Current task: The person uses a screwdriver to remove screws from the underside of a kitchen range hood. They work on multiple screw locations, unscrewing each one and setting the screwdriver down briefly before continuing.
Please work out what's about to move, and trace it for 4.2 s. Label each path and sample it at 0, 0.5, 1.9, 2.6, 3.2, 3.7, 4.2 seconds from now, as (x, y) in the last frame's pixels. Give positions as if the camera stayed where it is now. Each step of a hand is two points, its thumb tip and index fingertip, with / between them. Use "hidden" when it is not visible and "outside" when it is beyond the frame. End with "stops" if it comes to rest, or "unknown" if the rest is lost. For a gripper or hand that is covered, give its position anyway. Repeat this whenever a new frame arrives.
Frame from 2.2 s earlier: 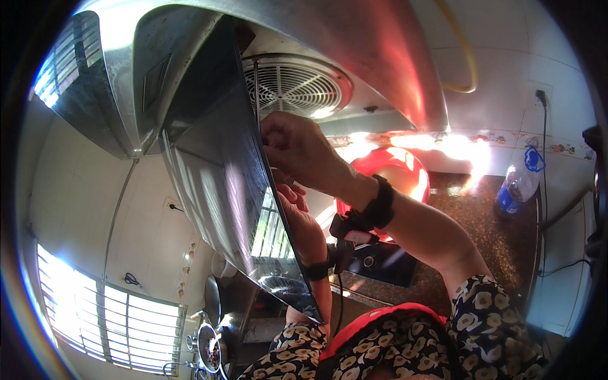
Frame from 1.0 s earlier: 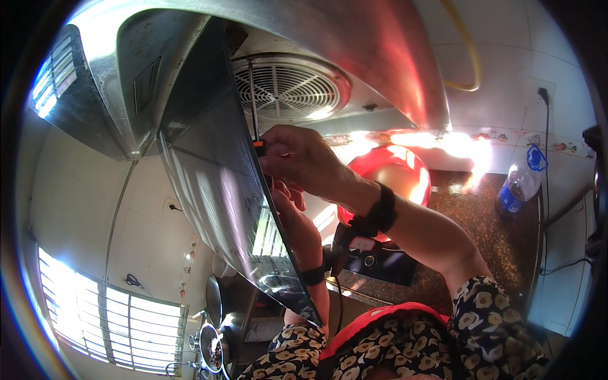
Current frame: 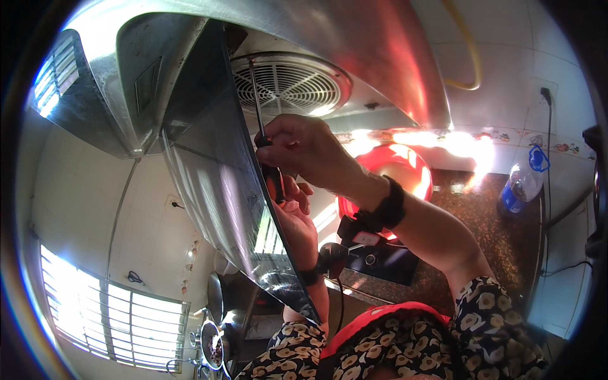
black and orange screwdriver: (263, 142) (266, 141) (266, 152) (242, 164) (230, 160) (230, 163) (231, 166)
left hand: (256, 185)/(280, 171) (253, 183)/(272, 157) (263, 185)/(276, 179) (251, 197)/(259, 184) (241, 181)/(251, 177) (233, 173)/(247, 170) (230, 171)/(242, 169)
right hand: (263, 156)/(267, 145) (259, 154)/(261, 145) (263, 165)/(272, 156) (240, 175)/(245, 168) (225, 163)/(230, 160) (220, 154)/(223, 149) (220, 157)/(222, 151)

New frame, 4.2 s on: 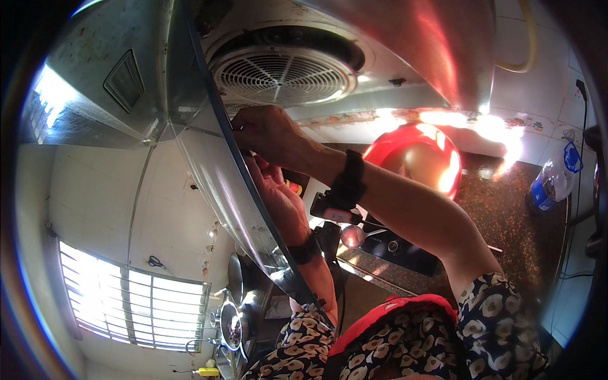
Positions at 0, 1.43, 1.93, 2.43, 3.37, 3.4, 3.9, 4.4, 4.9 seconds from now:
black and orange screwdriver: (243, 150) hidden (251, 154) (248, 155) (244, 156) (243, 155) (237, 152) (231, 144) (242, 155)
left hand: (241, 156)/(254, 154) (236, 181)/(241, 157) (238, 171)/(250, 146) (234, 177)/(245, 161) (238, 174)/(242, 157) (239, 174)/(243, 156) (237, 177)/(242, 158) (236, 171)/(250, 161) (233, 173)/(247, 156)
right hand: (232, 141)/(235, 135) (219, 142)/(224, 138) (229, 140)/(237, 133) (223, 149)/(224, 148) (223, 141)/(225, 131) (225, 143)/(227, 134) (224, 142)/(229, 132) stops

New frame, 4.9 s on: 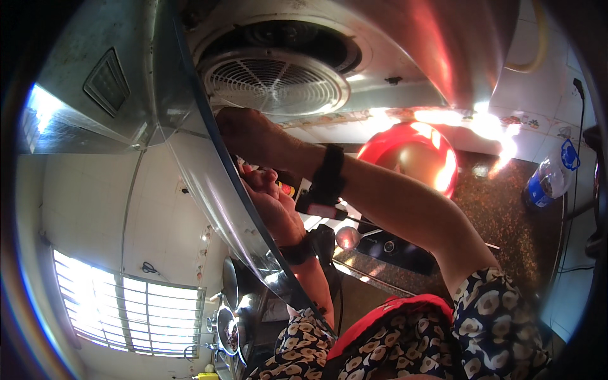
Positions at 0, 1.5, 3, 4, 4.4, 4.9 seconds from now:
black and orange screwdriver: (233, 158) hidden (227, 139) (236, 142) (232, 152) (237, 158)
round metal fan grille: (275, 84) (275, 84) (275, 84) (275, 84) (261, 96) (282, 124)
left hand: (224, 177)/(238, 159) (226, 185)/(238, 163) (228, 175)/(249, 161) (236, 177)/(255, 157) (236, 182)/(259, 171) (242, 186)/(262, 180)
right hand: (211, 143)/(215, 133) (239, 164)/(230, 155) (224, 153)/(224, 142) (236, 154)/(237, 136) (291, 90)/(295, 71) (308, 137)/(304, 126)

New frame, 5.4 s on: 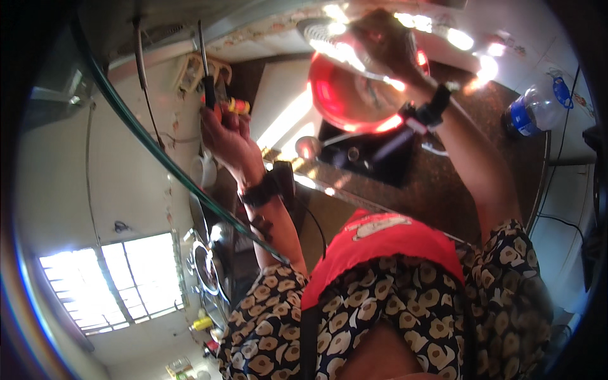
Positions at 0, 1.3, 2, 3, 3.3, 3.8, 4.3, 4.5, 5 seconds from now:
black and orange screwdriver: (209, 84) (256, 157) (252, 197) (276, 218) (265, 210) (266, 221) (260, 240) (256, 243) (249, 241)
round metal fan grille: (350, 49) (380, 100) (368, 90) stops
left hand: (204, 110)/(226, 107) (251, 170)/(263, 175) (251, 204)/(261, 205) (275, 230)/(284, 230) (264, 222)/(273, 222) (266, 232)/(274, 233) (261, 249)/(268, 249) (258, 252)/(264, 252) (251, 251)/(256, 251)
right hand: (353, 33)/(351, 28) (387, 107)/(392, 110) (407, 139)/(406, 132) (444, 174)/(444, 173) (414, 171)/(415, 170) (395, 175)/(389, 170) (392, 179)/(387, 173) (390, 184)/(388, 178) (378, 192)/(377, 189)

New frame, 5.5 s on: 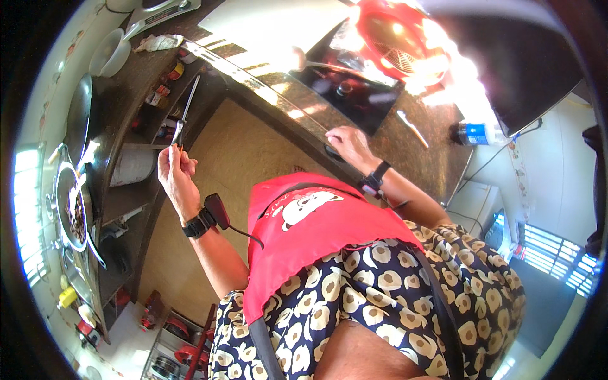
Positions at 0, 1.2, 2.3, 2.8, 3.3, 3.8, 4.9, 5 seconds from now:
black and orange screwdriver: (180, 127) (212, 25) hidden outside outside outside outside outside
left hand: (171, 145)/(178, 150) (203, 37)/(201, 27) outside outside outside outside outside outside
right hand: (332, 138)/(330, 136) (215, 38)/(209, 43) (323, 33)/(318, 35) outside outside outside outside outside

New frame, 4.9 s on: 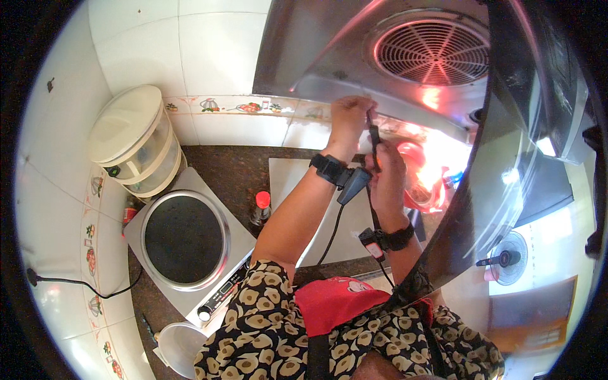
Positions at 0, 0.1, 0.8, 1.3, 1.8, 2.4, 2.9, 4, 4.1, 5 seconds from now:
black and orange screwdriver: (373, 132) (377, 133) (423, 144) (430, 142) stops
left hand: (368, 98)/(375, 106) (371, 99)/(378, 106) (425, 112)/(430, 122) (436, 111)/(439, 119) (435, 108)/(438, 119) (435, 110)/(439, 122) (435, 107)/(440, 122) (439, 108)/(442, 124) stops
right hand: (375, 151)/(372, 146) (383, 148)/(377, 143) (431, 156)/(420, 162) (440, 152)/(432, 158) (437, 153)/(431, 157) (440, 154)/(431, 161) (439, 155)/(432, 164) (439, 157)/(433, 164) (441, 157)/(434, 164) (429, 158)/(427, 159)

